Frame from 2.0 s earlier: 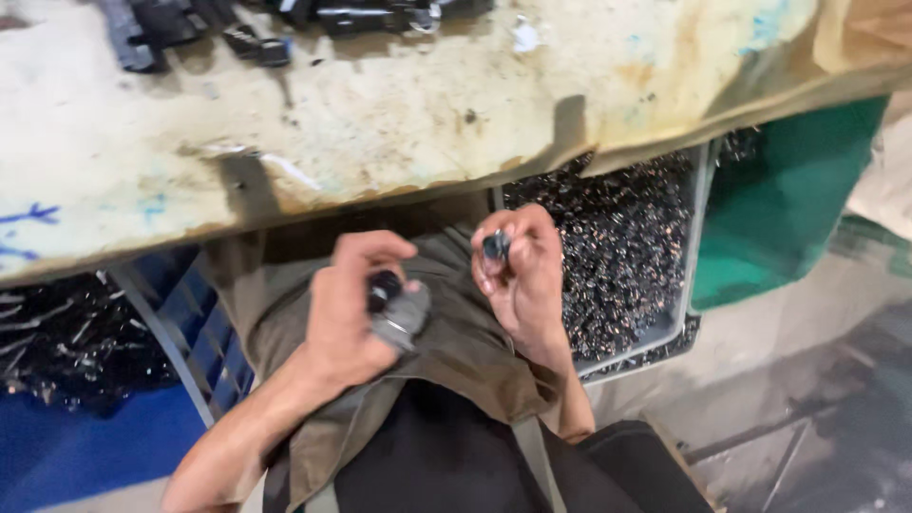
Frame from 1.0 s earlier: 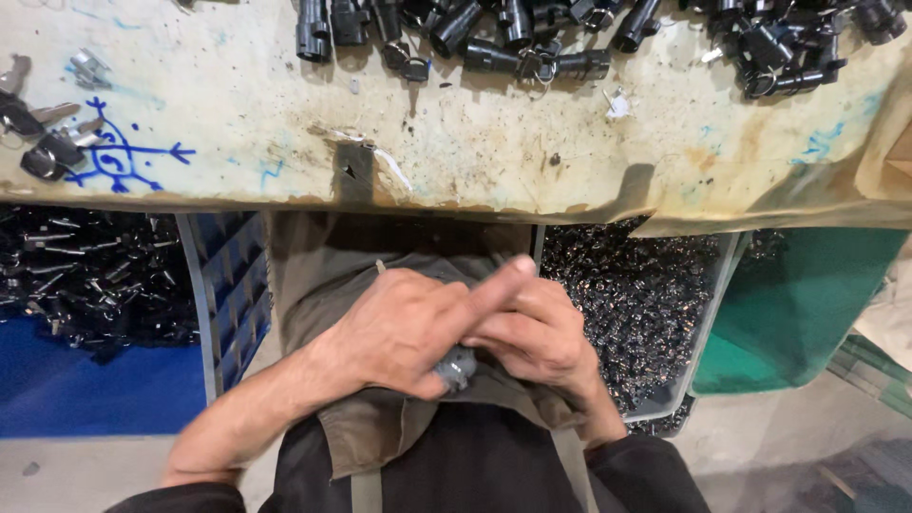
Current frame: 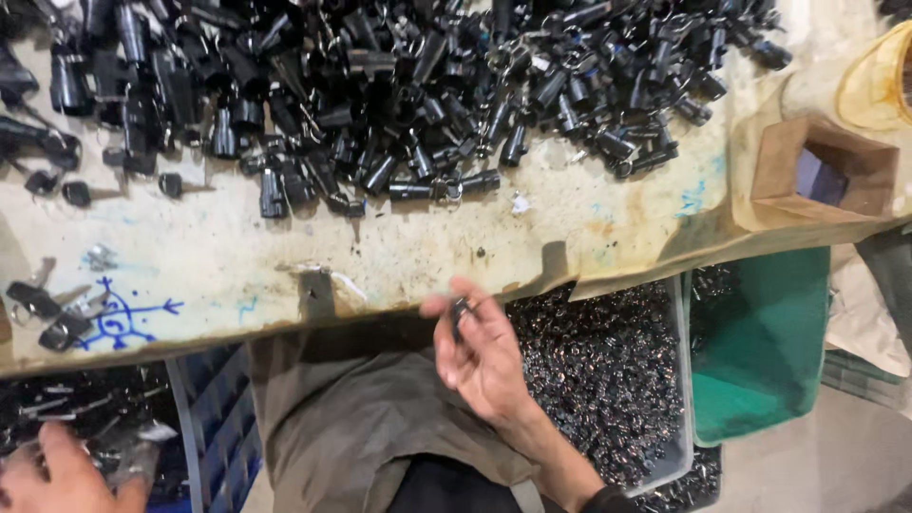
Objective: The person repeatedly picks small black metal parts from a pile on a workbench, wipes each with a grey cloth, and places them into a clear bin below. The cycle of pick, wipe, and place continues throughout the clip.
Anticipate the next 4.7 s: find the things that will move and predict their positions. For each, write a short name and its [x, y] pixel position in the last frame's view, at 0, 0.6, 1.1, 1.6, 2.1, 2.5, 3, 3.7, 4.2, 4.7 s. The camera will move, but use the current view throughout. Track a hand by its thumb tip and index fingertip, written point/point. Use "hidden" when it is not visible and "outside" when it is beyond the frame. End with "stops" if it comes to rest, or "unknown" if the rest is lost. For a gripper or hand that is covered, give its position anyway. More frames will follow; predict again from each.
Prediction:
black lock barrel with key: [272, 192] [261, 184] [398, 375] [373, 407] hidden hidden hidden hidden hidden hidden
black lock barrel with key: hidden hidden [300, 181] [300, 181] [292, 169] [256, 247] [420, 388] hidden hidden hidden
small round black switch insert: [459, 306] [457, 347] [449, 360] hidden hidden hidden hidden hidden hidden hidden
small round black switch insert: hidden hidden hidden hidden [463, 331] [465, 329] [435, 379] hidden hidden hidden
left hand: [151, 436]/[77, 401] [264, 209]/[243, 169] [421, 382]/[408, 322] [357, 432]/[378, 317] [270, 227]/[296, 181] [306, 264]/[311, 241] [429, 416]/[443, 304] [196, 406]/[89, 340] [533, 87]/outside [457, 111]/[486, 64]
right hand: [465, 318]/[446, 290] [476, 340]/[454, 331] [453, 371]/[459, 354] [412, 387]/[402, 371] [479, 321]/[440, 309] [488, 332]/[479, 315] [436, 389]/[443, 378] [600, 340]/[634, 338] [603, 351]/[678, 389] [608, 350]/[615, 339]

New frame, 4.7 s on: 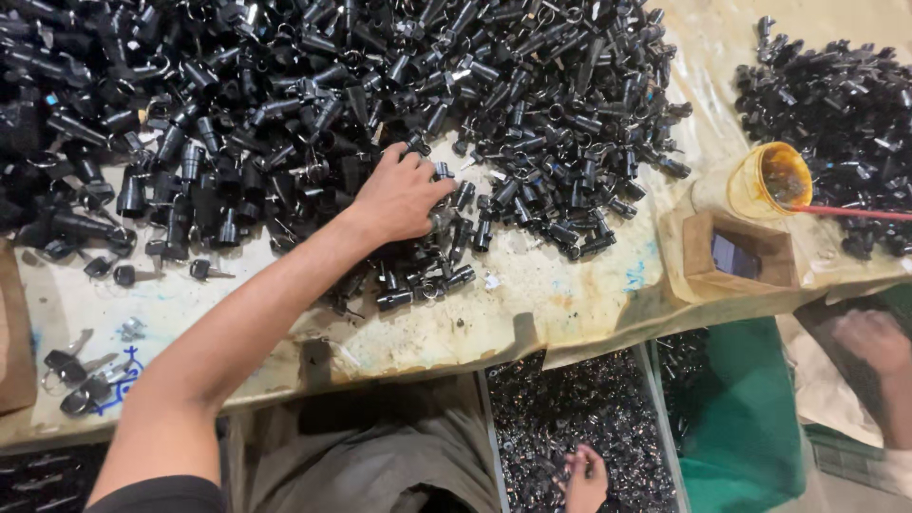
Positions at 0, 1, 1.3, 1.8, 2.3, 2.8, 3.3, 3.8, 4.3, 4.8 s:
black lock barrel with key: hidden hidden hidden [358, 410] [396, 439] [410, 471] hidden hidden hidden hidden
black lock barrel with key: hidden [284, 318] [284, 318] [284, 318] [284, 318] [284, 318] [284, 318] [278, 319] [342, 408] [402, 435]
handful of small black switch inserts: [581, 465] [606, 424] [517, 417] [447, 408] [430, 433] [435, 415] [439, 400] [454, 407] [453, 412] [460, 406]
left hand: [437, 215]/[458, 182] [412, 329]/[400, 292] [383, 331]/[395, 302] [391, 422]/[384, 392] [411, 462]/[414, 371] [407, 509]/[429, 387] [187, 485]/[179, 398] [249, 346]/[271, 306] [383, 430]/[363, 398] [391, 481]/[422, 364]
right hand: [587, 425]/[593, 415] [627, 406]/[611, 390] [534, 394]/[509, 377] [462, 381]/[442, 376] [408, 445]/[417, 426] [416, 471]/[416, 457] [458, 386]/[431, 367] [469, 389]/[454, 381] [459, 410]/[461, 395] [413, 444]/[408, 433]

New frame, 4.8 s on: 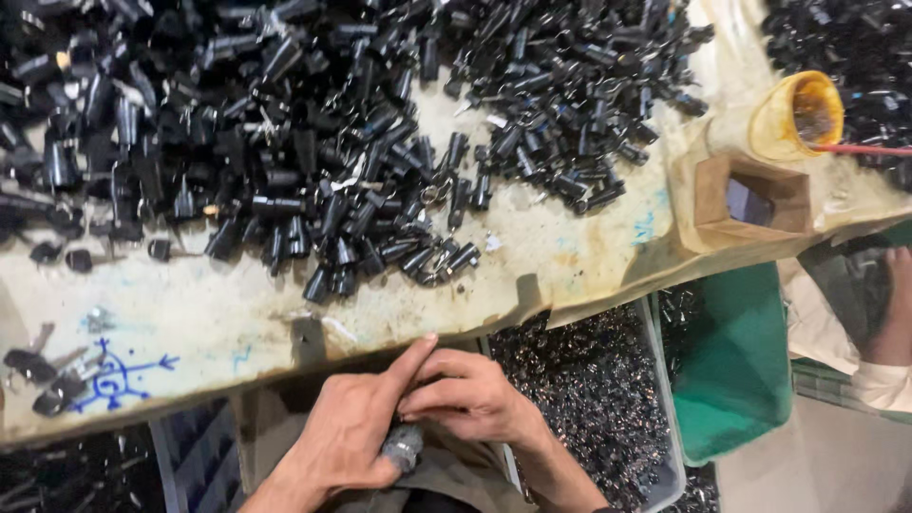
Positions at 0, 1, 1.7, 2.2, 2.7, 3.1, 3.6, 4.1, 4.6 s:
black lock barrel with key: [318, 282] [297, 274] [373, 378] [376, 403] [226, 418] [201, 363] hidden hidden hidden
black lock barrel with key: [224, 238] [224, 238] [224, 238] [224, 238] [224, 238] [224, 238] [224, 238] [224, 238] [160, 228]
handful of small black switch inserts: [462, 374] [473, 359] [438, 388] [441, 380] [444, 373] [446, 369] [446, 371] [447, 340] [469, 366]
left hand: [395, 449]/[420, 333] [313, 283]/[303, 252] [378, 366]/[380, 334] [369, 375]/[388, 325] [229, 453]/[210, 375] [175, 383]/[185, 355] [139, 356]/[174, 347] [38, 512]/outside [197, 248]/[169, 215]
right hand: [416, 414]/[410, 406] [493, 344]/[465, 328] [410, 391]/[414, 382] [393, 411]/[395, 403] [420, 360]/[399, 353] [445, 336]/[428, 336] [445, 338]/[430, 334] [457, 319]/[433, 295] [483, 359]/[469, 338]

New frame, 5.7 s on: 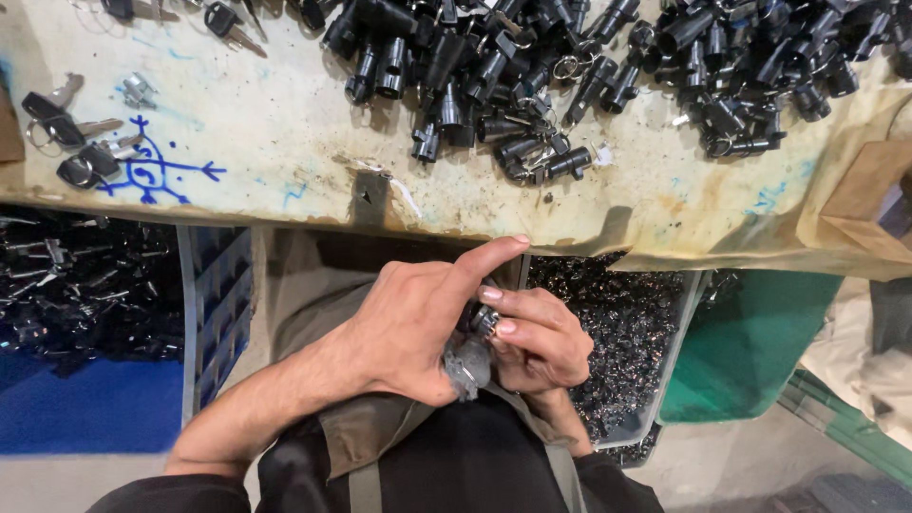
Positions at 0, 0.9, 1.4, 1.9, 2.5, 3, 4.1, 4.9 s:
black lock barrel with key: [466, 316] [456, 336] hidden hidden hidden hidden hidden hidden
black lock barrel with key: [426, 140] [426, 140] [426, 140] [407, 134] [351, 252] hidden hidden hidden
black lock barrel with key: hidden hidden hidden hidden hidden hidden [310, 13] [448, 330]
handful of small black switch inserts: [487, 322] [500, 300] [506, 290] [519, 314] [508, 318] hidden [522, 285] [508, 274]
left hand: [466, 356]/[515, 236] [421, 369]/[494, 252] [305, 206]/[283, 112] [386, 154]/[397, 102] [378, 220]/[395, 175] [388, 264]/[424, 217] [352, 65]/outside [428, 356]/[497, 244]
right hand: [490, 325]/[505, 316] [459, 328]/[459, 315] [517, 252]/[504, 233] [537, 308]/[522, 275] [488, 325]/[499, 309] [445, 341]/[438, 332] [544, 281]/[523, 248] [451, 330]/[447, 314]

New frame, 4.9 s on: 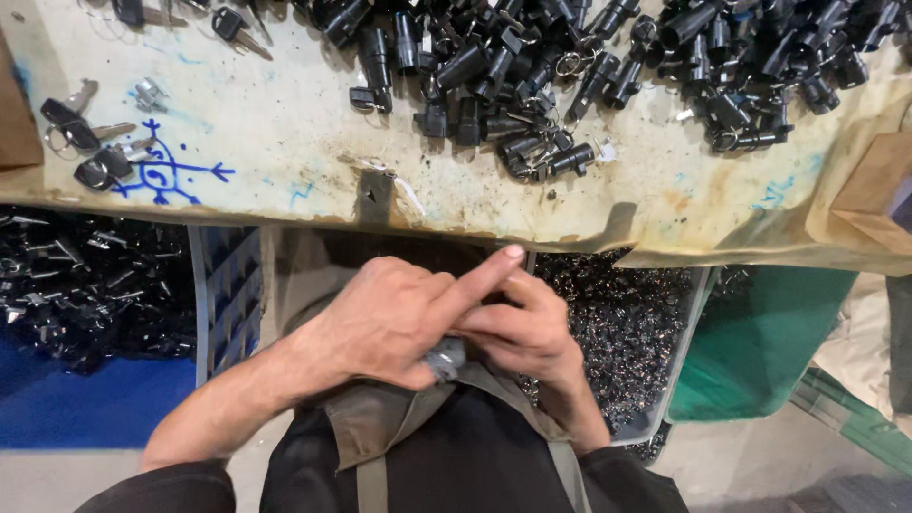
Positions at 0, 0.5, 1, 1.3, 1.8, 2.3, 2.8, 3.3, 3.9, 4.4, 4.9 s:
black lock barrel with key: hidden hidden [275, 106] [395, 298] [455, 333] hidden hidden hidden hidden hidden hidden
black lock barrel with key: hidden hidden hidden hidden hidden hidden hidden hidden [410, 280] [481, 316] [472, 335]
handful of small black switch inserts: [512, 272] [502, 265] [507, 281] [496, 292] hidden hidden hidden hidden hidden hidden hidden
handful of small black switch inserts: hidden hidden hidden hidden hidden hidden hidden [650, 344] [669, 339] [571, 331] [549, 316]
left hand: [434, 354]/[501, 241] [256, 177]/[215, 142] [294, 111]/[289, 85] [443, 308]/[426, 270] [436, 357]/[501, 250] [267, 283]/[168, 224] [546, 169]/[562, 137] [437, 187]/[443, 165] [421, 303]/[419, 279] [492, 338]/[513, 286] [448, 366]/[529, 266]
right hand: [457, 328]/[452, 312] [527, 258]/[495, 236] [532, 286]/[518, 267] [521, 304]/[521, 286] [459, 333]/[458, 314] [646, 275]/[681, 278] [632, 231]/[679, 249] [685, 319]/[687, 308] [717, 322]/[700, 318] [584, 329]/[588, 317] [473, 333]/[484, 324]

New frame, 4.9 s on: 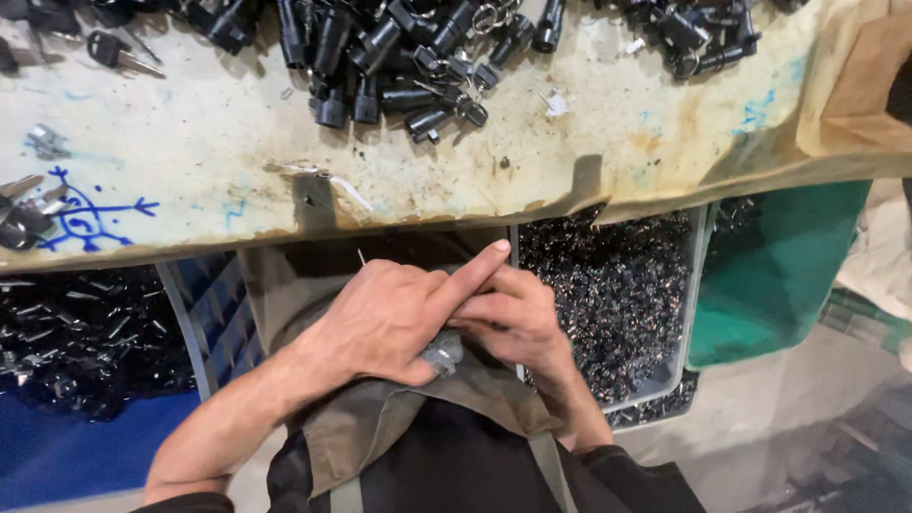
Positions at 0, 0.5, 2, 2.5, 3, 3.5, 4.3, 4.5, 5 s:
black lock barrel with key: [331, 105] [331, 105] [425, 309] hidden hidden hidden hidden hidden hidden
black lock barrel with key: hidden hidden [258, 85] [258, 85] [264, 68] [227, 263] [424, 320] [425, 330] hidden
handful of small black switch inserts: [523, 289] [495, 277] [482, 321] [465, 296] [469, 263] [479, 260] [468, 265] [466, 266] [459, 269]
left hand: [430, 358]/[492, 241] [228, 251]/[166, 216] [442, 333]/[446, 232] [330, 329]/[296, 238] [275, 71]/[230, 10] [237, 321]/[275, 241] [419, 353]/[452, 231] [415, 326]/[453, 240] [177, 270]/[90, 192]
right hand: [451, 320]/[458, 308] [514, 238]/[476, 231] [441, 312]/[455, 295] [468, 283]/[452, 257] [488, 231]/[454, 216] [502, 237]/[486, 220] [440, 324]/[439, 306] [441, 314]/[439, 304] [473, 226]/[440, 227]

